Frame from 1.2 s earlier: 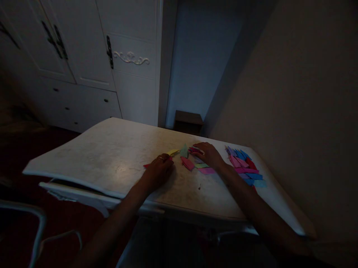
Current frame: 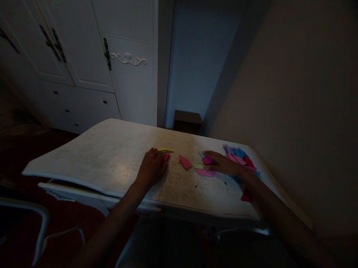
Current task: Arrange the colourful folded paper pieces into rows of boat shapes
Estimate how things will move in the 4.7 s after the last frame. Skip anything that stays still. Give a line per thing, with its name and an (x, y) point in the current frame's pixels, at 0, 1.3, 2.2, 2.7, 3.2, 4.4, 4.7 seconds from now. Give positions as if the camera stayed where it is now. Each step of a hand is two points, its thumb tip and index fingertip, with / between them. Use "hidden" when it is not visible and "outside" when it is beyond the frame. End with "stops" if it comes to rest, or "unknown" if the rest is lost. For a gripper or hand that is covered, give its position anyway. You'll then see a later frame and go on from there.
wide magenta folded paper: (166, 159) hidden hidden (154, 158) stops
yellow folded paper: (165, 150) (171, 155) (149, 147) stops
salmon folded paper: (185, 163) (185, 165) (170, 152) stops
red folded paper: (246, 197) (246, 197) (246, 197) (246, 197) (246, 197) (226, 175) (229, 178)
magenta folded paper: (208, 161) (195, 159) (181, 155) stops
light green folded paper: (200, 166) (183, 158) (174, 147) stops
lavender folded paper: hidden hidden hidden (233, 148) (231, 146) (219, 154) (214, 150)
blue folded paper: (248, 175) (248, 175) (248, 175) (248, 175) (248, 175) (224, 169) (229, 170)
left hand: (166, 162)/(166, 155) (178, 178)/(181, 169) (166, 161)/(162, 154) (208, 160)/(207, 149) (235, 160)/(235, 158) (221, 184)/(219, 159) (226, 186)/(228, 178)
right hand: (206, 167)/(202, 155) (193, 164)/(190, 154) (213, 156)/(213, 147) (247, 186)/(250, 167) (243, 183)/(241, 170) (228, 168)/(228, 161) (234, 173)/(226, 165)

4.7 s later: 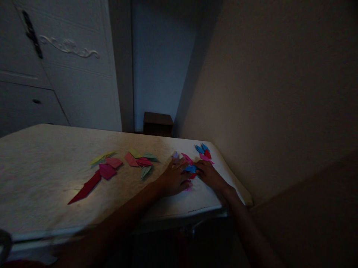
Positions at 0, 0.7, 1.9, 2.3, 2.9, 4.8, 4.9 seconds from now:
wide pink folded paper: (189, 185) (174, 178) stops
red folded paper: (192, 176) (186, 174) (174, 171) stops
long magenta folded paper: (206, 159) (205, 159) hidden hidden (194, 167) hidden (188, 162)
bright blue folded paper: (200, 149) (201, 149) (186, 154) (186, 154) (191, 148) (186, 155) (186, 155)
left hand: (190, 185)/(192, 177) (183, 176)/(186, 175) (178, 169)/(175, 167) (181, 173)/(180, 165) (179, 172)/(176, 167) (170, 163)/(171, 155) (162, 168)/(165, 159)
right hand: (197, 170)/(191, 164) (206, 156)/(204, 152) (181, 161)/(181, 152) (184, 159)/(182, 150) (187, 152)/(188, 144) unknown

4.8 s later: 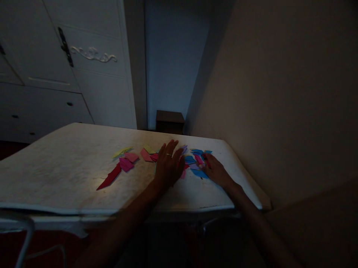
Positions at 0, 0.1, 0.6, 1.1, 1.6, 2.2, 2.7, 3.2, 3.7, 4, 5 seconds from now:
long red folded paper: (110, 177) (110, 177) hidden hidden hidden (98, 174) hidden hidden hidden hidden (83, 190)
wide magenta folded paper: (126, 165) (126, 165) (115, 163) (102, 161) (66, 158) (59, 161) (63, 162) (67, 162) stops
yellow folded paper: (122, 153) (122, 153) (122, 153) (105, 151) (74, 147) (77, 147) stops
salmon folded paper: (145, 155) (145, 155) (145, 155) hidden hidden (82, 150) (86, 152) stops
wide pink folded paper: (183, 174) (183, 174) (183, 174) (145, 186) (120, 178) (129, 176) stops
red folded paper: (186, 167) (186, 167) (186, 167) (109, 164) (75, 158) (65, 165) (96, 160) (103, 161) (105, 170) stops
pale teal folded paper: (159, 168) (159, 168) (159, 168) hidden hidden hidden (107, 166) (108, 167) (110, 169) (107, 172) (86, 168)
light green folded paper: (150, 150) (150, 150) (150, 150) (126, 145) (99, 142) stops
lavender folded paper: (183, 150) (183, 150) (183, 150) (141, 145) (117, 141) stops
blue folded paper: (200, 173) (200, 173) (181, 173) hidden hidden (126, 161) (132, 161) stops
long magenta folded paper: hidden (200, 160) hidden hidden hidden hidden (146, 153) stops
bright blue folded paper: (198, 152) (198, 152) (181, 151) (149, 146) (123, 143) (123, 147) stops
left hand: (182, 159)/(183, 151) (175, 164)/(177, 155) (138, 169)/(130, 154) (141, 178)/(129, 155) (111, 165)/(99, 150) (96, 161)/(97, 162) (111, 166)/(102, 156) (114, 172)/(108, 156) (111, 180)/(108, 160) (105, 176)/(104, 168) (91, 173)/(84, 161)

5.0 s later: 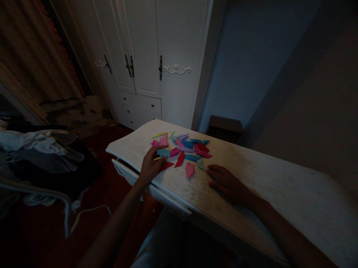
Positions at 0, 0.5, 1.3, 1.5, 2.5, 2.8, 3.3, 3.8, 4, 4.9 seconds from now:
wide magenta folded paper: (155, 144) (155, 145) (155, 146) (150, 145) hidden hidden hidden hidden hidden (142, 153)
pale teal folded paper: (163, 153) (155, 140) hidden hidden (160, 150) (160, 150) (158, 151) (155, 146) (157, 145) hidden
left hand: (167, 157)/(164, 147) (158, 143)/(152, 133) (156, 148)/(156, 147) (152, 148)/(152, 147) (156, 145)/(156, 138) (156, 148)/(153, 148) (158, 155)/(154, 143) (156, 148)/(152, 141) (160, 146)/(155, 138) (174, 141)/(175, 135)

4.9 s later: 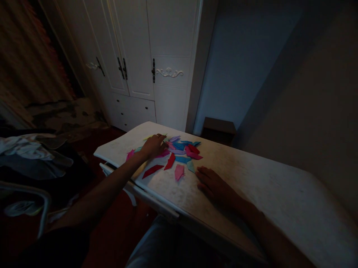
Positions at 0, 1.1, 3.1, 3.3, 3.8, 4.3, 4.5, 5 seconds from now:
red folded paper: (194, 150) (194, 150) (194, 150) (194, 150) (195, 150) (196, 151) (197, 148) (163, 145)
left hand: (165, 144)/(166, 137) (156, 145)/(154, 142) (160, 138)/(159, 135) (180, 144)/(180, 137) (192, 152)/(197, 151) (195, 150)/(198, 147) (195, 147)/(198, 141) (162, 144)/(160, 138)

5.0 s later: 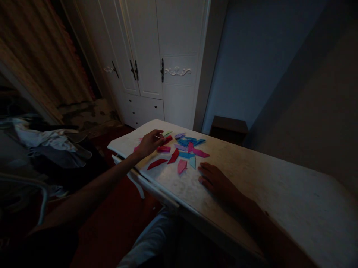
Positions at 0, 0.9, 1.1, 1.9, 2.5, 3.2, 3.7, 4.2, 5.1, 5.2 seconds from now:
red folded paper: (166, 140) (160, 158) (159, 157) (148, 152) stops
bright blue folded paper: (184, 141) (184, 141) (184, 141) (184, 141) (184, 141) (192, 139) (191, 137) (190, 134) stops
left hand: (166, 139)/(164, 133) (160, 163)/(161, 154) (158, 160)/(156, 149) (175, 166)/(176, 159) (188, 174)/(191, 163) (190, 141)/(194, 136) (195, 135)/(198, 130) (220, 174)/(224, 173) (214, 188)/(217, 189) (214, 187)/(217, 189)
right hand: (201, 179)/(196, 169) (201, 179)/(197, 170) (201, 179)/(198, 170) (201, 179)/(197, 170) (203, 177)/(199, 171) (208, 173)/(202, 172) (207, 174)/(202, 172) (213, 171)/(209, 171) (275, 189)/(278, 207) (274, 189)/(277, 207)

